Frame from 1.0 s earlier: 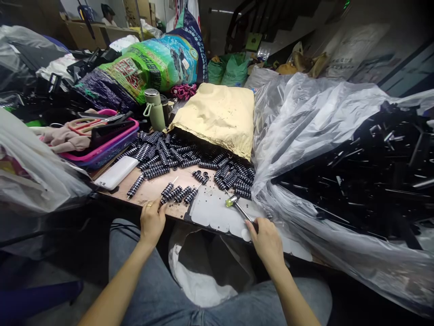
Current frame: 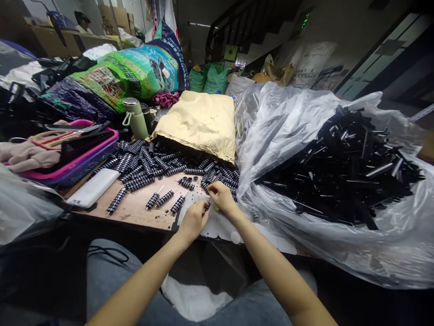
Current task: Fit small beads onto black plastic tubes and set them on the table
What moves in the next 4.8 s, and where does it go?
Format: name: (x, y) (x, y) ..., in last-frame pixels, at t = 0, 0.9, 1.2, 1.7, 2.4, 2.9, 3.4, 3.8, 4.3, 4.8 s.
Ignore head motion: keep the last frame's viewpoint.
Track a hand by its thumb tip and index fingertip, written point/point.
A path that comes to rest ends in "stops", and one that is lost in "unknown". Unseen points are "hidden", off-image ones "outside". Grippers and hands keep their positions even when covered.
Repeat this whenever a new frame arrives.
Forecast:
black and white beaded rod: (205, 207) (180, 194) (200, 203) (196, 200) (191, 199) (207, 207) (206, 208) (222, 212) (215, 211) (208, 221)
black plastic channel tube: hidden hidden hidden hidden hidden hidden (259, 185) (238, 200) (230, 211) (213, 219)
left hand: (206, 211)/(209, 207) (186, 193)/(187, 190) (204, 205)/(206, 196) (200, 201)/(201, 193) (195, 198)/(195, 191) (213, 207)/(213, 196) (215, 207)/(212, 201) (238, 195)/(231, 199) (223, 197)/(226, 195) (217, 202)/(218, 199)
right hand: (211, 191)/(207, 191) (202, 187)/(202, 187) (208, 195)/(209, 201) (205, 190)/(200, 191) (197, 194)/(195, 188) (219, 211)/(209, 202) (257, 185)/(259, 184) (241, 214)/(242, 209) (222, 229)/(234, 189) (209, 242)/(216, 198)

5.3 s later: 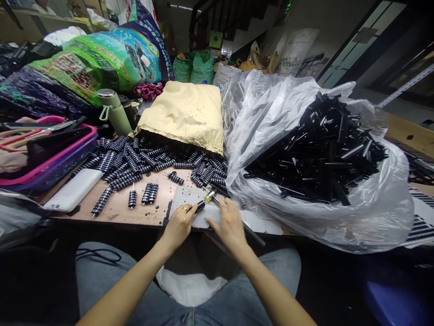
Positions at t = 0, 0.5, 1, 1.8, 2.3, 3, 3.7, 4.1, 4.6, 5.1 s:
small hammer with yellow-green head: (236, 219) (227, 225) (210, 217) (235, 219) (235, 219) (235, 219) (235, 219) (235, 219) (225, 224) (198, 222)
black and white beaded rod: hidden hidden hidden hidden (183, 184) (193, 209) (190, 217) (191, 208) (198, 210) hidden
black plastic channel tube: hidden (218, 193) (218, 193) (217, 192) (242, 179) (209, 210) (194, 215) (193, 207) (200, 209) hidden
left hand: (194, 215)/(201, 205) (192, 217)/(201, 208) (199, 217)/(205, 207) (140, 176)/(137, 176) (193, 186)/(192, 184) (198, 192)/(203, 190) (197, 196)/(200, 199) (187, 217)/(195, 205) (190, 215)/(200, 207) (197, 219)/(202, 206)
right hand: (212, 217)/(216, 202) (226, 224)/(229, 236) (208, 218)/(211, 226) (227, 191)/(226, 192) (239, 178)/(242, 173) (201, 236)/(212, 185) (192, 234)/(197, 195) (207, 220)/(210, 204) (224, 223)/(226, 232) (198, 219)/(201, 224)

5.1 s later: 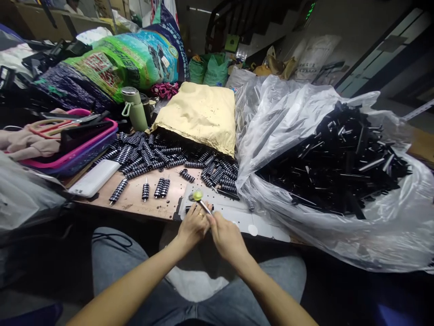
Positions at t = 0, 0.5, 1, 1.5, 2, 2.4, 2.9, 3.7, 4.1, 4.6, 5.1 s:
small hammer with yellow-green head: (214, 219) (242, 217) (257, 219) (257, 219) (257, 219) (257, 219) (257, 219) (257, 219) (257, 219) (255, 220) (247, 225)
black and white beaded rod: (119, 190) (119, 190) (166, 179) (212, 193) (209, 198) (201, 201) (209, 194) (209, 211) (208, 212) (213, 209) (204, 209)
black plastic channel tube: hidden hidden hidden (280, 191) (216, 206) (222, 219) (224, 218) (212, 210) (209, 210) (214, 208) (205, 207)
left hand: (206, 218)/(211, 206) (144, 174)/(143, 172) (161, 182)/(161, 177) (218, 195)/(215, 194) (220, 204)/(212, 204) (198, 206)/(198, 195) (213, 195)/(213, 191) (212, 191)/(214, 196) (213, 197)/(216, 200) (203, 212)/(213, 206) (221, 227)/(218, 206)
right hand: (208, 218)/(210, 223) (233, 212)/(239, 218) (265, 178)/(267, 181) (275, 188)/(272, 188) (212, 221)/(217, 188) (213, 238)/(220, 201) (219, 237)/(223, 199) (205, 239)/(215, 189) (203, 228)/(214, 193) (250, 220)/(252, 223) (244, 229)/(237, 233)

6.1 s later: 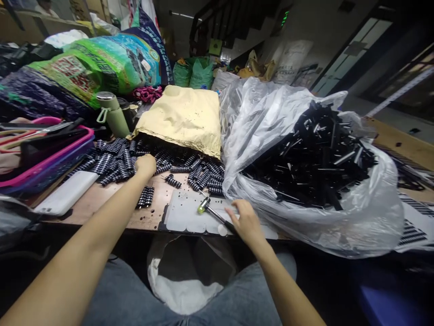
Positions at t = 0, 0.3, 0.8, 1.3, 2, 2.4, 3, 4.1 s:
small hammer with yellow-green head: (229, 225) (229, 225) (229, 225) (229, 225) (229, 225) (229, 225) (228, 224) (211, 221)
black and white beaded rod: hidden (175, 167) (205, 210) (194, 204) (190, 219) (189, 221) (196, 215) hidden
black plastic channel tube: hidden hidden (231, 193) (208, 202) (196, 216) (194, 219) (199, 214) (198, 213)
left hand: (153, 161)/(149, 158) (177, 166)/(175, 164) (220, 197)/(217, 201) (209, 203)/(202, 204) (193, 197)/(199, 198) (196, 200)/(199, 206) (188, 221)/(201, 211) (194, 223)/(202, 213)
right hand: (230, 209)/(232, 206) (255, 169)/(257, 167) (233, 197)/(226, 193) (205, 224)/(210, 190) (184, 247)/(199, 194) (187, 241)/(197, 199) (222, 222)/(227, 221) (212, 221)/(215, 228)

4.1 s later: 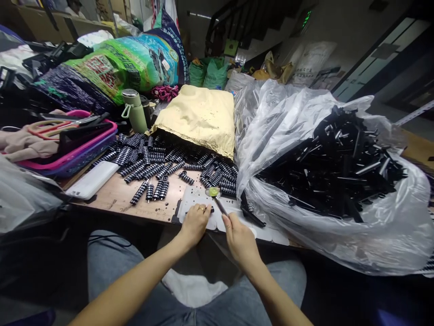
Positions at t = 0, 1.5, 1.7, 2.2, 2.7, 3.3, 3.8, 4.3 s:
small hammer with yellow-green head: (227, 217) (252, 217) stops
black and white beaded rod: hidden (199, 193) (197, 194) (196, 201) (206, 215) (201, 206) (202, 195) (205, 216)
black plastic channel tube: (254, 218) (213, 193) (209, 195) (224, 219) (217, 226) (225, 223) (221, 226) (216, 219)
left hand: (206, 220)/(213, 210) (210, 197)/(208, 199) (207, 194)/(204, 196) (196, 206)/(195, 195) (211, 236)/(216, 231) (191, 215)/(195, 205) (208, 195)/(208, 190) (208, 195)/(214, 197)
right hand: (224, 219)/(226, 226) (211, 196)/(214, 179) (200, 205)/(213, 177) (217, 236)/(227, 203) (226, 235)/(214, 221) (217, 233)/(230, 206) (213, 237)/(224, 211) (210, 245)/(220, 196)

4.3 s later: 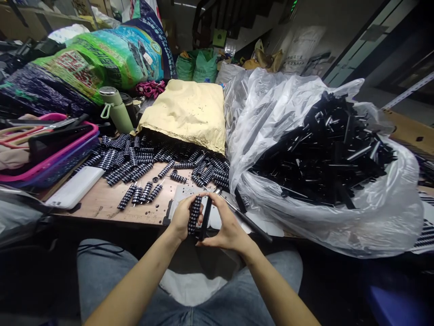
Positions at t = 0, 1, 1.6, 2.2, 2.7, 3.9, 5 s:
small hammer with yellow-green head: (243, 216) (242, 215) (223, 216) (233, 214) (235, 221) stops
black and white beaded rod: (195, 216) (202, 209) (192, 211) (207, 260) hidden hidden hidden
black plastic channel tube: (205, 218) (204, 207) (194, 209) (207, 258) hidden hidden hidden
black and white beaded rod: hidden hidden hidden hidden (156, 173) (188, 206) (192, 210)
black plastic channel tube: (240, 201) (240, 201) (240, 201) (240, 201) (245, 205) (194, 209) (193, 209)
left hand: (197, 194)/(205, 195) (193, 213)/(205, 206) (209, 224)/(208, 205) (172, 185)/(170, 177) (159, 176)/(157, 172) (192, 189)/(200, 190) (190, 212)/(194, 198)
right hand: (200, 246)/(209, 195) (232, 209)/(234, 210) (216, 214)/(214, 224) (223, 209)/(230, 215) (247, 206)/(246, 207) (190, 238)/(202, 187) (190, 220)/(193, 194)

